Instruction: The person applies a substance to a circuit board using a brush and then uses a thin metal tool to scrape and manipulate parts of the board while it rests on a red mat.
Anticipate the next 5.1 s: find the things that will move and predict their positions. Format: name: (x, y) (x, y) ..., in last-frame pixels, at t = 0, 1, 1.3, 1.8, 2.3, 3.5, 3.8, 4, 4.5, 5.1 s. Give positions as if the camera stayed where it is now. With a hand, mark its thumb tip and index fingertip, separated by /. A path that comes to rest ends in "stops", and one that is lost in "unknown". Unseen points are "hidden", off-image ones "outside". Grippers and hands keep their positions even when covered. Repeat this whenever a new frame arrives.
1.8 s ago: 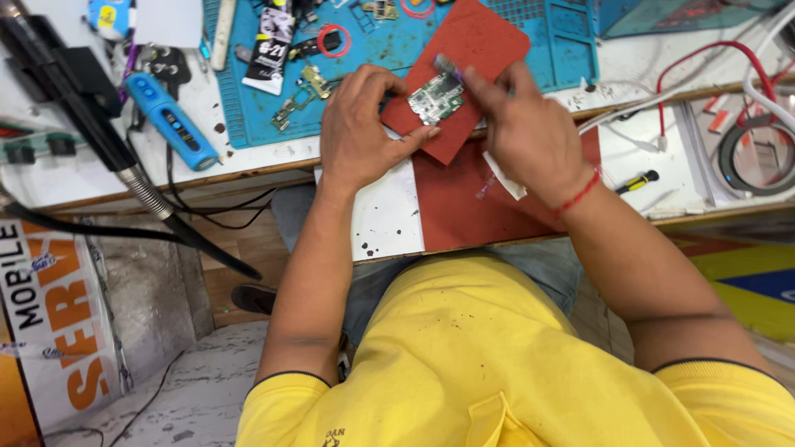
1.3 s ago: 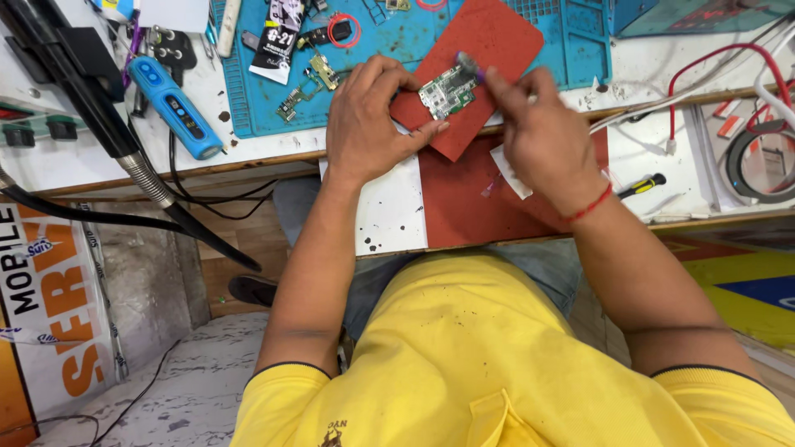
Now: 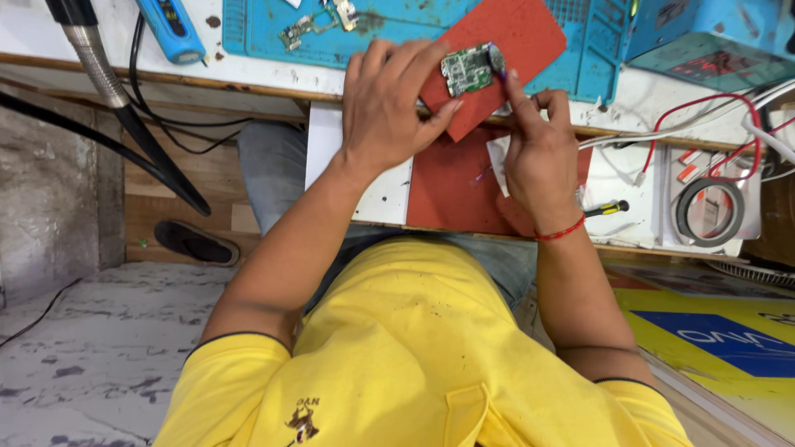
purple toothbrush: (507, 84) (514, 60) (506, 68) (496, 86) (485, 100) (512, 69) (510, 77) (504, 77) (511, 64) (475, 98)
left hand: (456, 109)/(445, 53) (468, 94)/(446, 51) (471, 96)/(453, 52) (466, 99)/(448, 53) (464, 99)/(444, 54) (462, 102)/(446, 59) (463, 100)/(446, 60) (462, 104)/(446, 62) (467, 101)/(448, 59) (469, 98)/(448, 51)
right hand: (512, 129)/(496, 78) (520, 108)/(508, 57) (511, 122)/(498, 75) (517, 129)/(495, 84) (504, 131)/(488, 87) (518, 121)/(508, 74) (514, 134)/(499, 81) (523, 111)/(507, 70) (519, 110)/(507, 66) (507, 125)/(487, 80)

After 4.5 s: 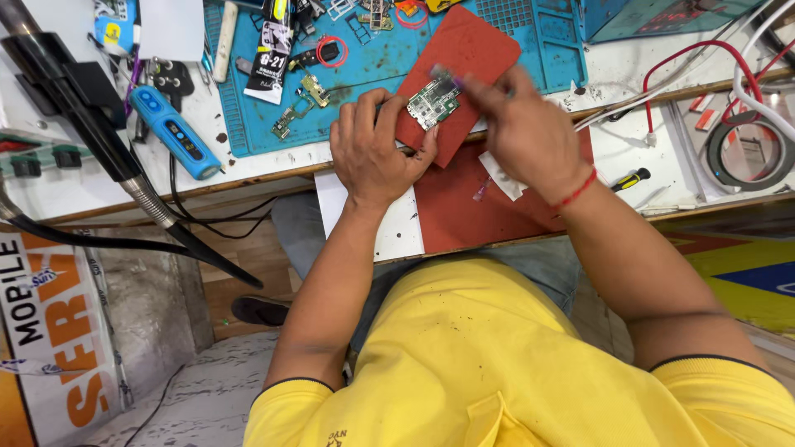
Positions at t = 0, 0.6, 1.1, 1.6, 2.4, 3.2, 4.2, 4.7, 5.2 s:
purple toothbrush: (463, 88) (439, 127) (448, 133) (444, 133) (456, 115) (474, 98) (469, 91) (460, 85) (446, 122)
right hand: (484, 125)/(460, 92) (476, 142)/(444, 109) (481, 145)/(452, 117) (477, 149)/(451, 117) (486, 136)/(453, 100) (501, 141)/(468, 105) (495, 130)/(460, 100) (490, 120)/(455, 91) (476, 148)/(442, 116)

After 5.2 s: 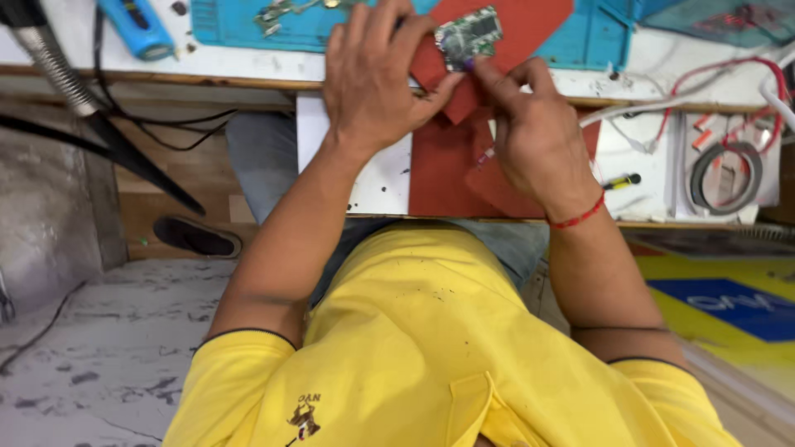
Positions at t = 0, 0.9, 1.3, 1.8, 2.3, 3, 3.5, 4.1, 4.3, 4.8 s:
purple toothbrush: (476, 70) (401, 99) (400, 77) (424, 73) (407, 80) (396, 45) (398, 40) (402, 55) (417, 69) (408, 66)
green and silver circuit board: (468, 36) (467, 26) (459, 42) (451, 38) (441, 44) (436, 45) (433, 39) (431, 39) (433, 40) (439, 38)
left hand: (453, 81)/(431, 26) (425, 116)/(422, 100) (395, 98)/(402, 53) (398, 89)/(414, 65) (384, 84)/(399, 68) (385, 71)/(398, 63) (385, 71)/(398, 58) (385, 63)/(401, 53) (390, 80)/(407, 66) (383, 79)/(397, 60)
right hand: (501, 108)/(475, 60) (429, 142)/(427, 83) (464, 72)/(472, 14) (474, 63)/(474, 16) (481, 54)/(468, 20) (473, 50)/(463, 21) (471, 44)/(460, 9) (471, 45)/(459, 9) (471, 46)/(457, 8) (478, 45)/(463, 6)

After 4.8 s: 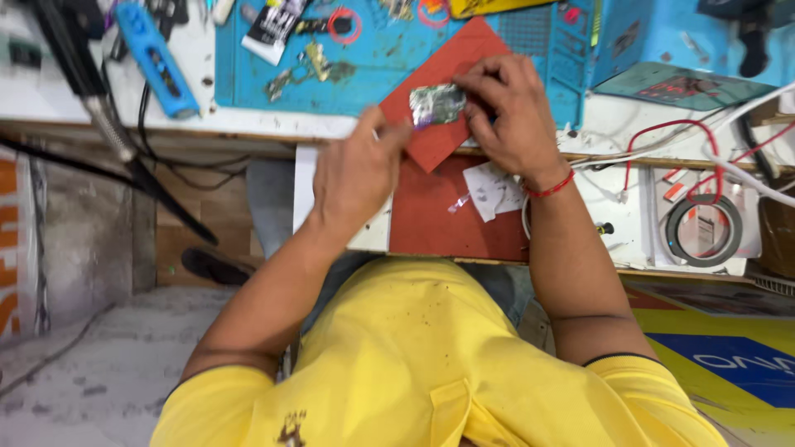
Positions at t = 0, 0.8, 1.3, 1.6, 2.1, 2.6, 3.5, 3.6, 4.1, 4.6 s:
purple toothbrush: (412, 127) (393, 108) (395, 121) (403, 137) (408, 135) (400, 126) (390, 138) (375, 119) (384, 122) (390, 130)
green and silver circuit board: (437, 104) (435, 100) (437, 105) (432, 106) (433, 105) (437, 109) (427, 109) (429, 106) (426, 107) (418, 108)
left hand: (391, 137)/(403, 122) (383, 130)/(395, 119) (385, 141)/(396, 128) (382, 142)/(397, 125) (388, 139)/(401, 127) (385, 135)/(397, 123) (371, 143)/(383, 131) (368, 144)/(379, 132) (374, 143)/(388, 128) (381, 147)/(392, 134)
right hand: (472, 108)/(458, 79) (448, 123)/(445, 79) (458, 124)/(451, 83) (454, 125)/(443, 85) (457, 121)/(451, 81) (470, 110)/(454, 81) (467, 111)/(448, 89) (469, 109)/(452, 86) (465, 110)/(451, 86) (447, 120)/(439, 88)

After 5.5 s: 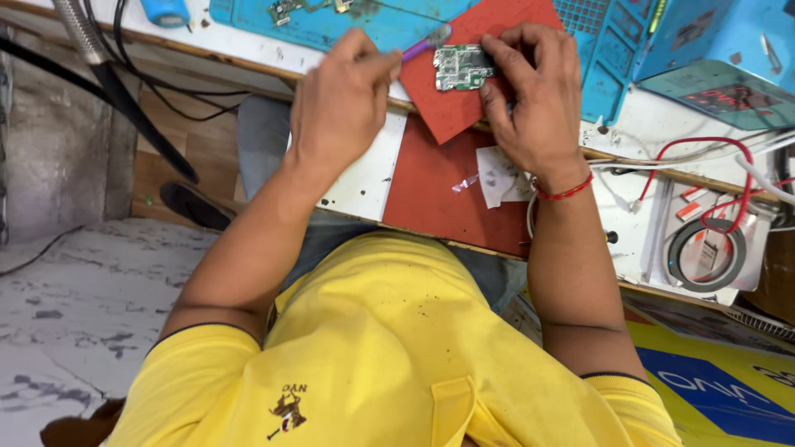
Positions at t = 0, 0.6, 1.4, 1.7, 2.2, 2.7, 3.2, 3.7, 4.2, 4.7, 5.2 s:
purple toothbrush: (405, 56) (424, 98) (414, 67) (432, 85) (436, 100) (438, 86) (427, 77) (423, 65) (414, 61) (414, 60) (422, 62)
left hand: (392, 85)/(404, 76) (404, 91)/(412, 86) (403, 94)/(413, 75) (404, 111)/(429, 89) (405, 105)/(433, 85) (414, 95)/(437, 76) (405, 97)/(427, 74) (403, 94)/(425, 73) (393, 100)/(417, 74) (392, 102)/(420, 74) (395, 103)/(423, 76)

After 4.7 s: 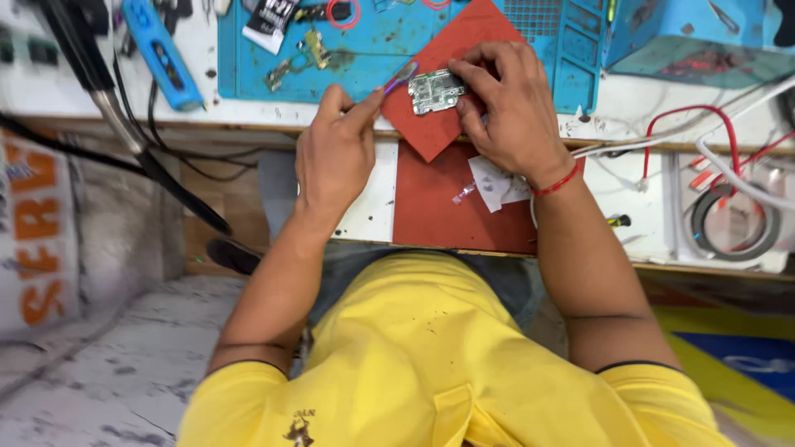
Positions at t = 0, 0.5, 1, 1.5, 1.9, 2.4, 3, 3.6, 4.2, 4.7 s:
purple toothbrush: (384, 91) (392, 91) (394, 91) (403, 109) (410, 111) (398, 110) (398, 103) (405, 118) (390, 88) (384, 90)
green and silver circuit board: (436, 91) (440, 88) (434, 86) (434, 92) (434, 72) (426, 90) (424, 102) (425, 103) (432, 102) (431, 98)
left hand: (372, 131)/(391, 102) (374, 131)/(395, 102) (377, 129)/(399, 101) (388, 141)/(406, 116) (394, 140)/(410, 114) (375, 139)/(397, 110) (388, 126)/(406, 99) (385, 134)/(409, 110) (371, 125)/(391, 99) (369, 129)/(386, 100)
right hand: (466, 103)/(458, 69) (472, 100)/(461, 64) (466, 101)/(458, 64) (462, 104)/(453, 69) (474, 93)/(465, 60) (453, 100)/(448, 67) (456, 107)/(453, 76) (459, 110)/(450, 79) (466, 106)/(459, 75) (439, 122)/(453, 77)

